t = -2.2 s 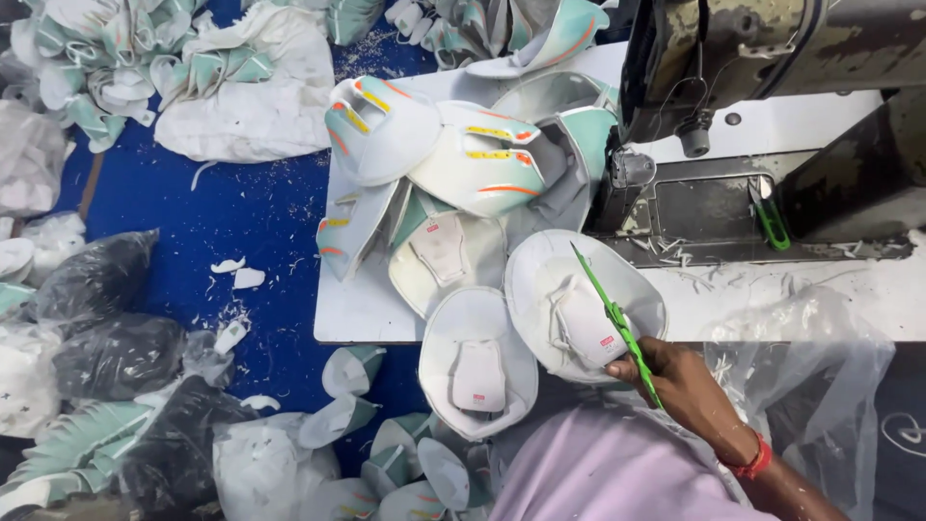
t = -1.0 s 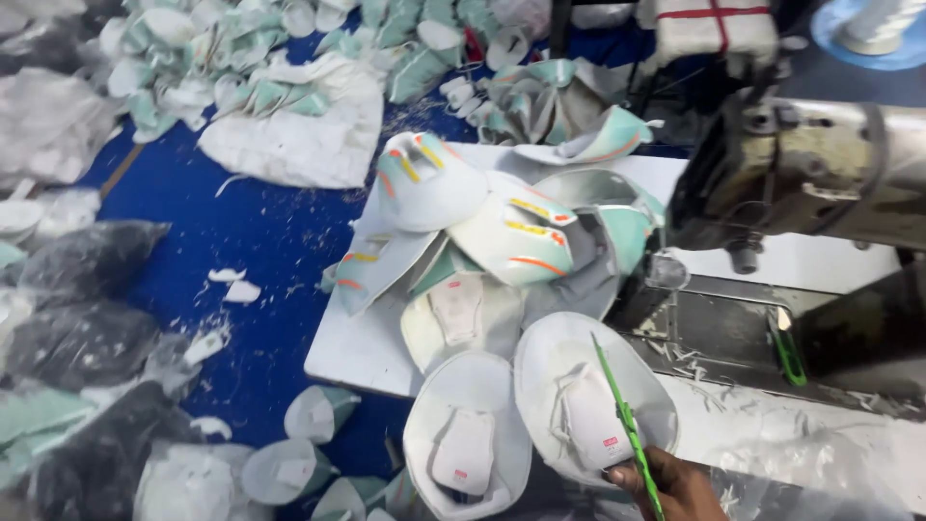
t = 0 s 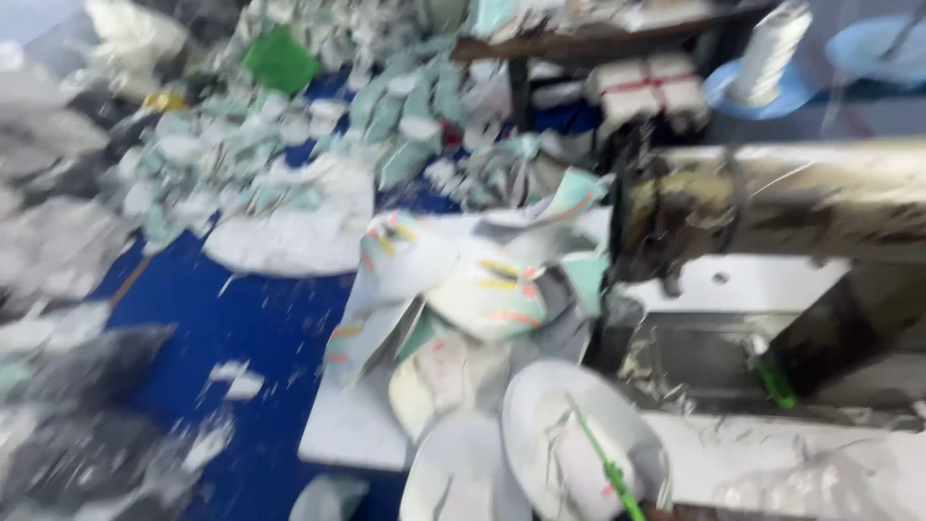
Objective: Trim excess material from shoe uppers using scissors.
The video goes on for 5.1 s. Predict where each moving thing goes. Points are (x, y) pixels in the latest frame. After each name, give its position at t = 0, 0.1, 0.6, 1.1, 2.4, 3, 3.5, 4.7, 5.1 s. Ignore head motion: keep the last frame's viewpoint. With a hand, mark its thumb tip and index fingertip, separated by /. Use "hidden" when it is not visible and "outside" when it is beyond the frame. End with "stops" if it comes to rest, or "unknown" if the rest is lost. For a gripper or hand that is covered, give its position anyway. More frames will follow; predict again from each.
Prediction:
large green scissors: (613, 475) (622, 417) (578, 429) (629, 451) (561, 424) (598, 440) (602, 439) (565, 472) (582, 491)
mint and white shoe upper: (463, 475) (463, 475) (459, 448) (457, 453) (434, 419) (465, 438) (465, 438) (475, 461) (469, 469)
mint and white shoe upper: (582, 441) (582, 441) (582, 441) (575, 393) (536, 394) stops
right hand: (613, 459)/(625, 459) (610, 465)/(624, 467) (579, 491)/(595, 505) (620, 517)/(635, 519) (570, 478)/(582, 490) (606, 491)/(616, 509) (613, 501)/(626, 509) (563, 514)/outside outside

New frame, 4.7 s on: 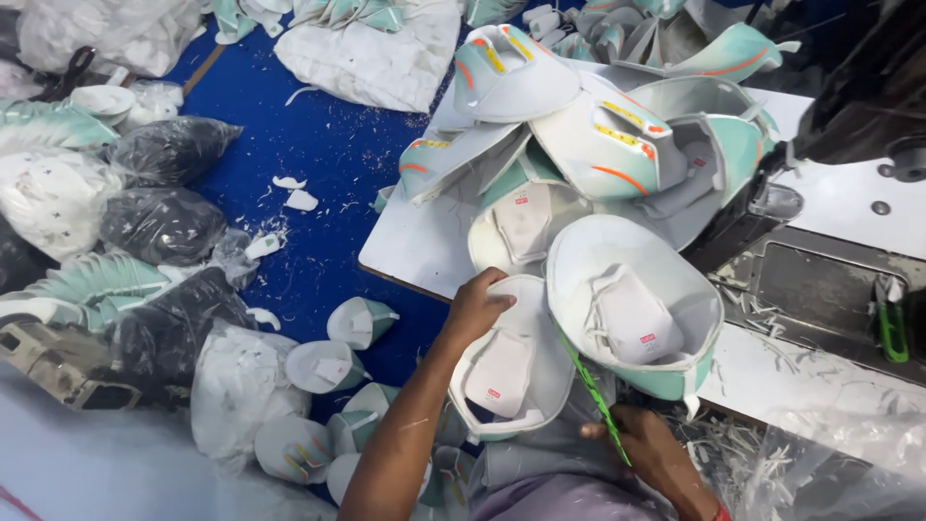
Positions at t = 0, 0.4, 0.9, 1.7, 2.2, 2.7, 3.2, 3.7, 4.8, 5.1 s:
large green scissors: (596, 394) (609, 414) (565, 375) (548, 356) (614, 408) (700, 279) (648, 323) (650, 358) (629, 368) (626, 379)
mint and white shoe upper: (509, 359) (501, 365) (489, 369) (472, 355) (565, 373) (548, 329) (554, 262) (531, 238) (556, 251) (559, 258)
left hand: (514, 297)/(507, 278) (484, 303)/(484, 295) (462, 286)/(459, 312) (452, 315)/(447, 321) (459, 462)/(459, 468) (509, 368)/(510, 329) (515, 360)/(529, 332) (510, 320)/(506, 275) (548, 344)/(540, 295) (537, 346)/(533, 300)
right hand: (585, 429)/(614, 447) (625, 466)/(626, 477) (572, 403)/(587, 432) (552, 391)/(570, 409) (586, 380)/(551, 355) (659, 334)/(658, 333) (622, 364)/(624, 354) (623, 396)/(677, 395) (596, 408)/(656, 408) (601, 416)/(648, 418)

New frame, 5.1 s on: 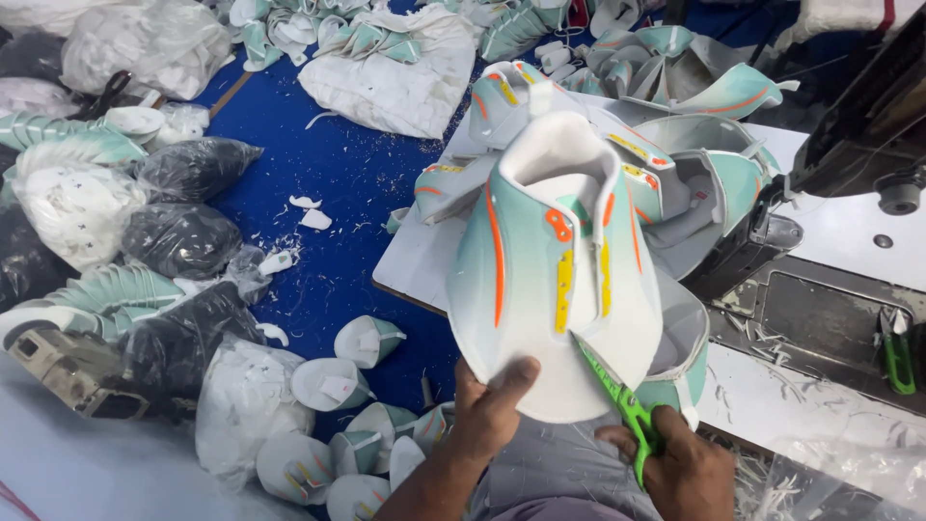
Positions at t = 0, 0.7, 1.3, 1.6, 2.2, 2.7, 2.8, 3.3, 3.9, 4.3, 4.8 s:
large green scissors: (625, 401) (638, 397) (654, 421) (711, 400) (783, 322) (761, 333) (734, 331) (718, 334) (692, 358) (692, 332) (649, 356)
mint and white shoe upper: (556, 275) (588, 296) (573, 284) (560, 239) (597, 359) (601, 285) (600, 276) (601, 285) (571, 301) (582, 300) (553, 339)
left hand: (534, 361)/(531, 316) (535, 366)/(522, 305) (525, 355)/(524, 311) (544, 333)/(548, 313) (509, 374)/(519, 316) (535, 370)/(519, 297) (575, 392)/(530, 281) (511, 317)/(494, 297) (497, 308)/(488, 303) (565, 359)/(545, 295) (559, 353)/(539, 345)
right hand: (601, 438)/(648, 441) (665, 477)/(640, 479) (660, 491)/(657, 487) (667, 447)/(701, 429) (780, 393)/(697, 348) (635, 380)/(635, 308) (611, 373)/(617, 312) (600, 362)/(609, 317) (585, 383)/(601, 354) (595, 376)/(597, 340) (615, 405)/(679, 374)

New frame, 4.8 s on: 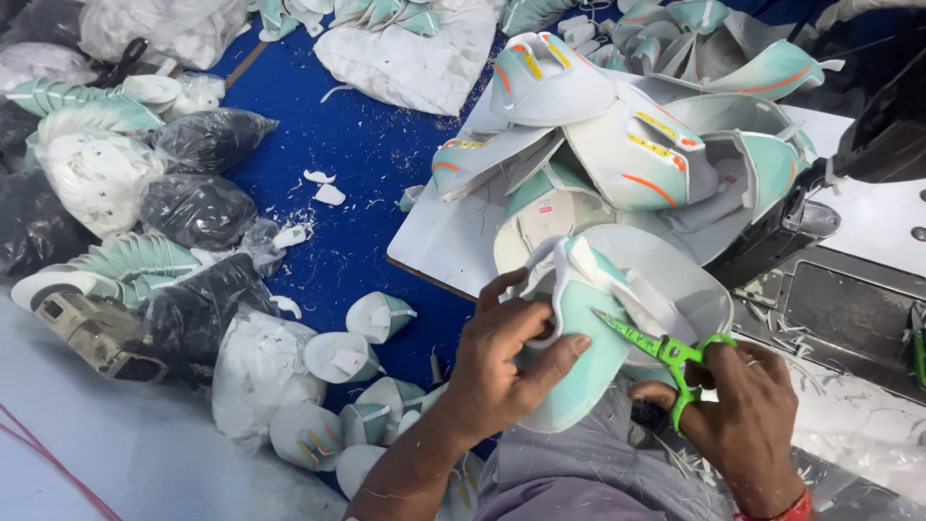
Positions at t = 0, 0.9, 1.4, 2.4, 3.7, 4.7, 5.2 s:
large green scissors: (671, 352) (652, 365) (650, 372) (649, 376) (710, 377) (638, 387) (642, 383)
mint and white shoe upper: (576, 330) (556, 306) (525, 282) (505, 261) (512, 247) (559, 273) (565, 293)
left hand: (581, 345)/(561, 335) (592, 344)/(575, 312) (592, 345)/(578, 303) (579, 329)/(574, 301) (564, 334)/(580, 309) (552, 382)/(542, 364) (551, 397)/(541, 395)
right hand: (633, 400)/(701, 372) (627, 413)/(670, 396) (617, 416)/(671, 401) (616, 431)/(660, 415) (667, 413)/(667, 419) (602, 458)/(623, 424) (615, 457)/(625, 440)

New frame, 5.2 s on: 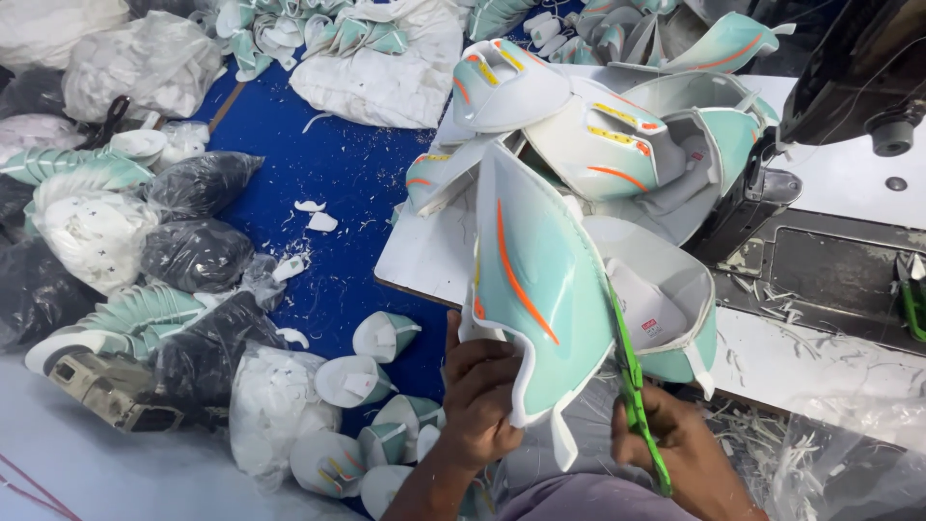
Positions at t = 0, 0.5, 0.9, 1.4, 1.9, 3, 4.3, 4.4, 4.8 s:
large green scissors: (631, 369) (635, 366) (668, 368) (637, 434) (731, 366) (645, 379) (642, 381) (640, 379) (629, 386)
mint and white shoe upper: (538, 289) (540, 287) (516, 291) (563, 356) (596, 373) (577, 230) (588, 246) (584, 250) (581, 260)
left hand: (535, 394)/(526, 392) (532, 397)/(524, 389) (504, 383)/(499, 353) (496, 419)/(485, 333) (516, 272)/(525, 288) (543, 333)/(543, 300) (557, 343)/(541, 296) (554, 342)/(539, 296) (551, 351)/(540, 306)
right hand: (611, 445)/(622, 428) (611, 431)/(629, 436) (637, 416)/(649, 415) (639, 411)/(640, 389) (655, 420)/(664, 377) (624, 433)/(672, 420) (619, 428)/(684, 423) (619, 427)/(683, 426) (604, 439)/(660, 426)

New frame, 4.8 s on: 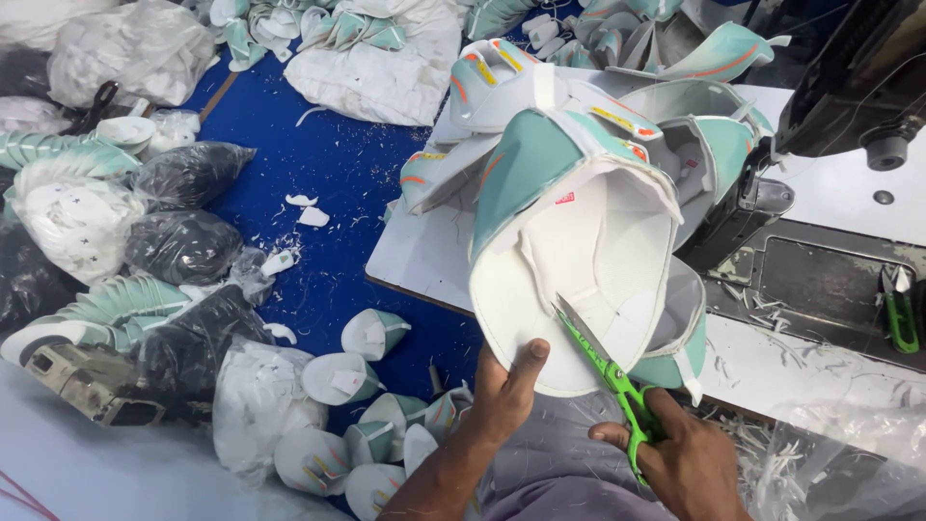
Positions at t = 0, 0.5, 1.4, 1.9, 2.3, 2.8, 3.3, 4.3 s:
large green scissors: (618, 379) (713, 382) (636, 389) (666, 349) (809, 355) (745, 326) (743, 329) (591, 416)
mint and white shoe upper: (573, 253) (584, 215) (506, 193) (630, 256) (556, 240) (591, 380) (488, 381) (444, 373)
left hand: (541, 344)/(531, 298) (502, 322)/(511, 292) (438, 279)/(449, 248) (538, 322)/(554, 301) (482, 297)/(502, 278) (502, 294)/(549, 299) (497, 286)/(534, 286) (443, 338)/(461, 329)
right hand: (592, 432)/(647, 419) (653, 406)/(665, 410) (659, 433)/(662, 406) (634, 342)/(652, 341) (733, 346)/(752, 358) (642, 356)/(640, 349) (661, 366)/(678, 376) (675, 484)/(585, 512)

